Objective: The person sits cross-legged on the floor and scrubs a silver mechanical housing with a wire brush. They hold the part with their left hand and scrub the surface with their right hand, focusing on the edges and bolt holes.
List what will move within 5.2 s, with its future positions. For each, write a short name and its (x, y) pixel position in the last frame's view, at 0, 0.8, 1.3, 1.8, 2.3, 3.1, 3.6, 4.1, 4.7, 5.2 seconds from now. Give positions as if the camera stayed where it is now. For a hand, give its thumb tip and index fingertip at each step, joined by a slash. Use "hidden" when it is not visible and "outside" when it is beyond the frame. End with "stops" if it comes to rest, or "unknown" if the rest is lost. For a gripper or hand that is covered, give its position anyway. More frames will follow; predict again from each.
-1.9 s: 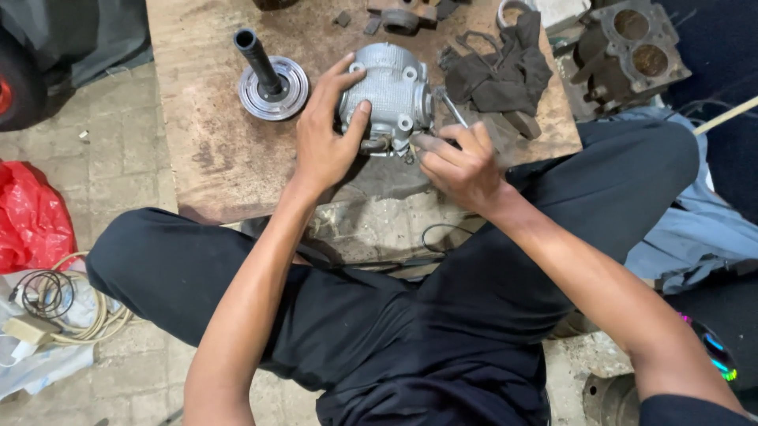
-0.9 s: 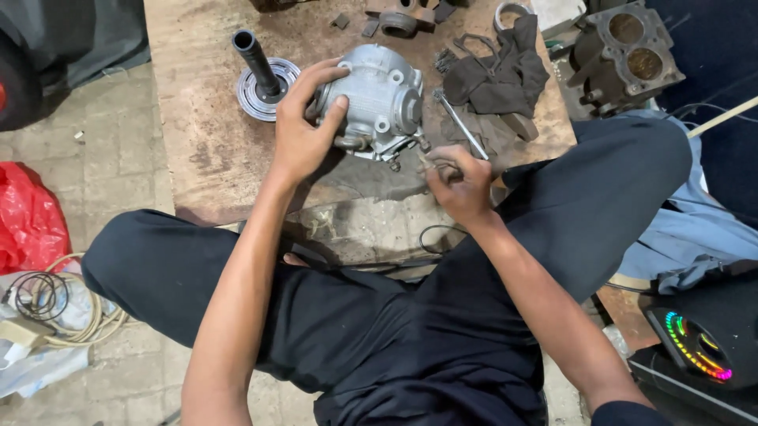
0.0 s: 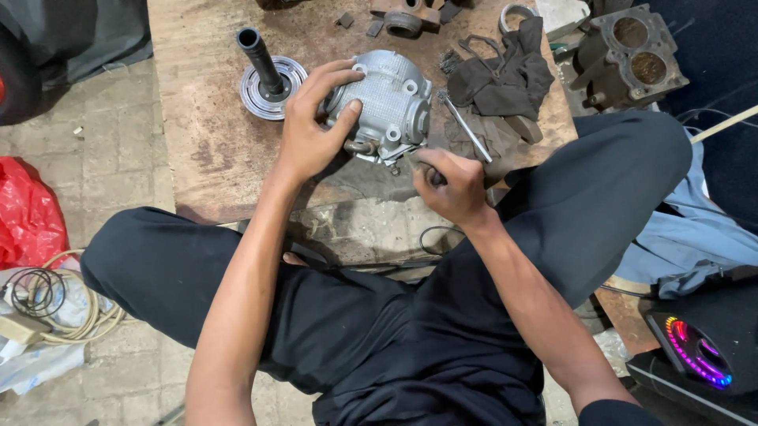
small wire brush: (434, 174) (435, 169) (434, 156) (426, 150) (422, 151) (425, 162) (419, 154) (420, 152) (421, 155) (434, 165)
right hand: (420, 169)/(418, 156) (420, 160)/(418, 153) (417, 158)/(420, 148) (409, 149)/(420, 148) (408, 153)/(420, 153) (413, 152)/(412, 146) (407, 154)/(403, 148) (407, 156)/(401, 148) (413, 159)/(409, 150) (418, 159)/(422, 157)

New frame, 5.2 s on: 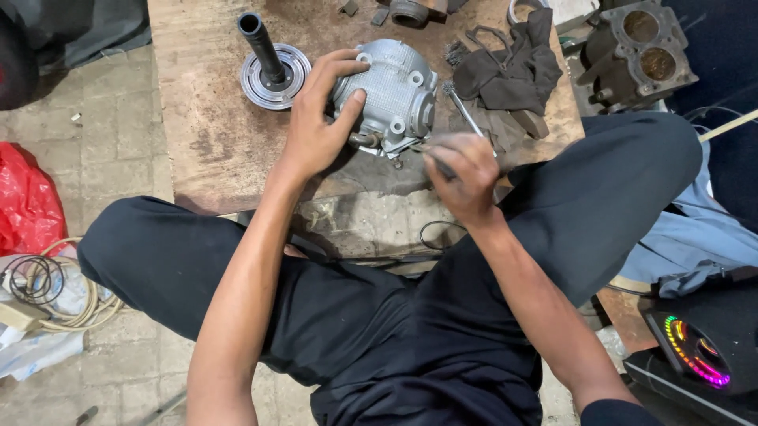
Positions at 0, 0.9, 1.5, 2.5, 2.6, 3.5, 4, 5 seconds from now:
small wire brush: (441, 160) (430, 146) (430, 148) (433, 146) (435, 146) (441, 158) (439, 150) (435, 148)
right hand: (425, 154)/(429, 152) (419, 151)/(412, 146) (422, 155)/(411, 145) (423, 152)/(412, 144) (424, 155)/(416, 146) (425, 153)/(427, 144) (426, 150)/(417, 145) (428, 154)/(416, 143)

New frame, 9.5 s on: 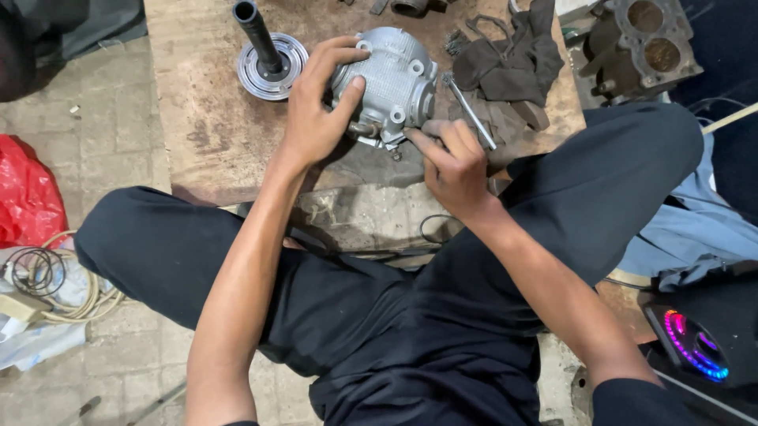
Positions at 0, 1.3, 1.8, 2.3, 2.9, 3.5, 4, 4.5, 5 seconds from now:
small wire brush: (432, 136) (439, 136) (434, 136) (429, 138) (430, 139) (424, 139) (428, 135) (429, 136) (458, 141)
left hand: (360, 85)/(365, 58) (361, 84)/(366, 56) (363, 84)/(368, 57) (361, 80)/(364, 56) (359, 85)/(365, 59) (363, 77)/(364, 53) (361, 78)/(362, 54) (364, 77)/(365, 53) (399, 124)/(373, 45)
right hand: (430, 152)/(409, 129) (442, 153)/(418, 129) (430, 150)/(411, 130) (426, 152)/(407, 130) (431, 148)/(407, 135) (419, 147)/(399, 132) (429, 150)/(406, 127) (425, 151)/(402, 131) (442, 141)/(443, 128)

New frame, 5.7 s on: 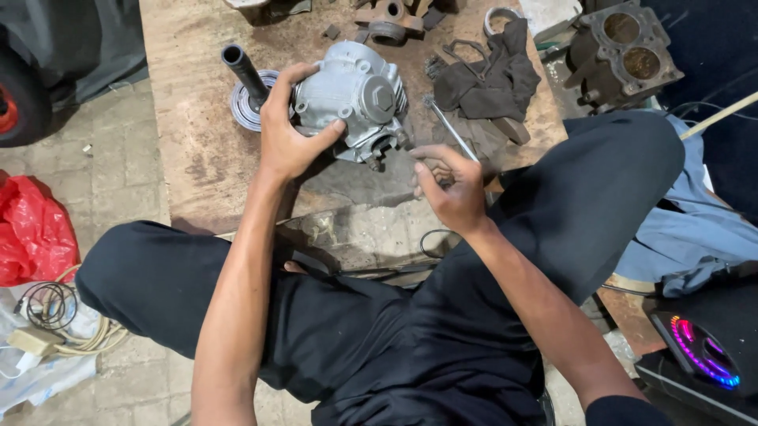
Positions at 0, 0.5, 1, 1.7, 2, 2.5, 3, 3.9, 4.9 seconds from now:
silver mechanical housing: (353, 99) (353, 100) (358, 111) (362, 112) (361, 114) (358, 111) stops
small wire brush: (436, 172) (432, 179) (423, 171) (408, 166) (403, 165) stops
left hand: (341, 127)/(314, 70) (347, 131)/(317, 69) (363, 151)/(336, 85) (364, 151)/(340, 85) (363, 153)/(340, 88) (363, 150)/(339, 83) (378, 161)/(356, 139) (378, 152)/(354, 150) (378, 155)/(352, 148)
right hand: (420, 170)/(412, 158) (411, 173)/(401, 168) (405, 167)/(395, 161) (390, 160)/(389, 159) (389, 159)/(400, 157) (387, 172)/(384, 159) (392, 158)/(391, 158) (390, 161)/(388, 160) (389, 159)/(385, 161)

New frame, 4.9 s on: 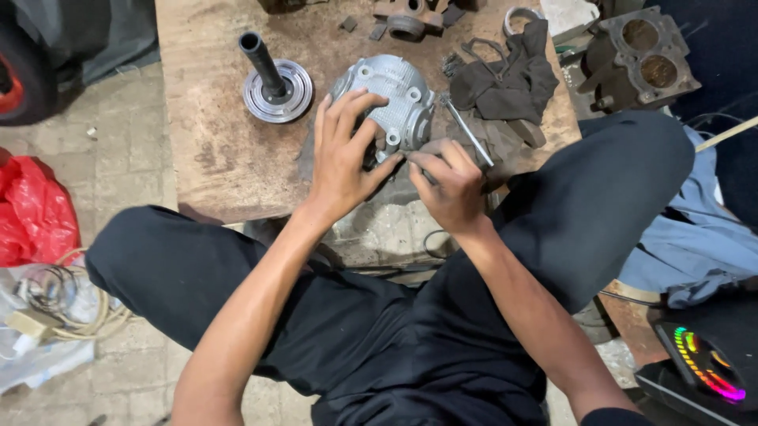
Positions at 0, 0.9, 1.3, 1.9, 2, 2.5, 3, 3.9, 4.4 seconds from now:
left hand: (401, 154)/(376, 146) (398, 153)/(373, 146) (392, 157)/(367, 145) (391, 167)/(370, 146) (388, 167)/(369, 148) (391, 163)/(371, 148) stops

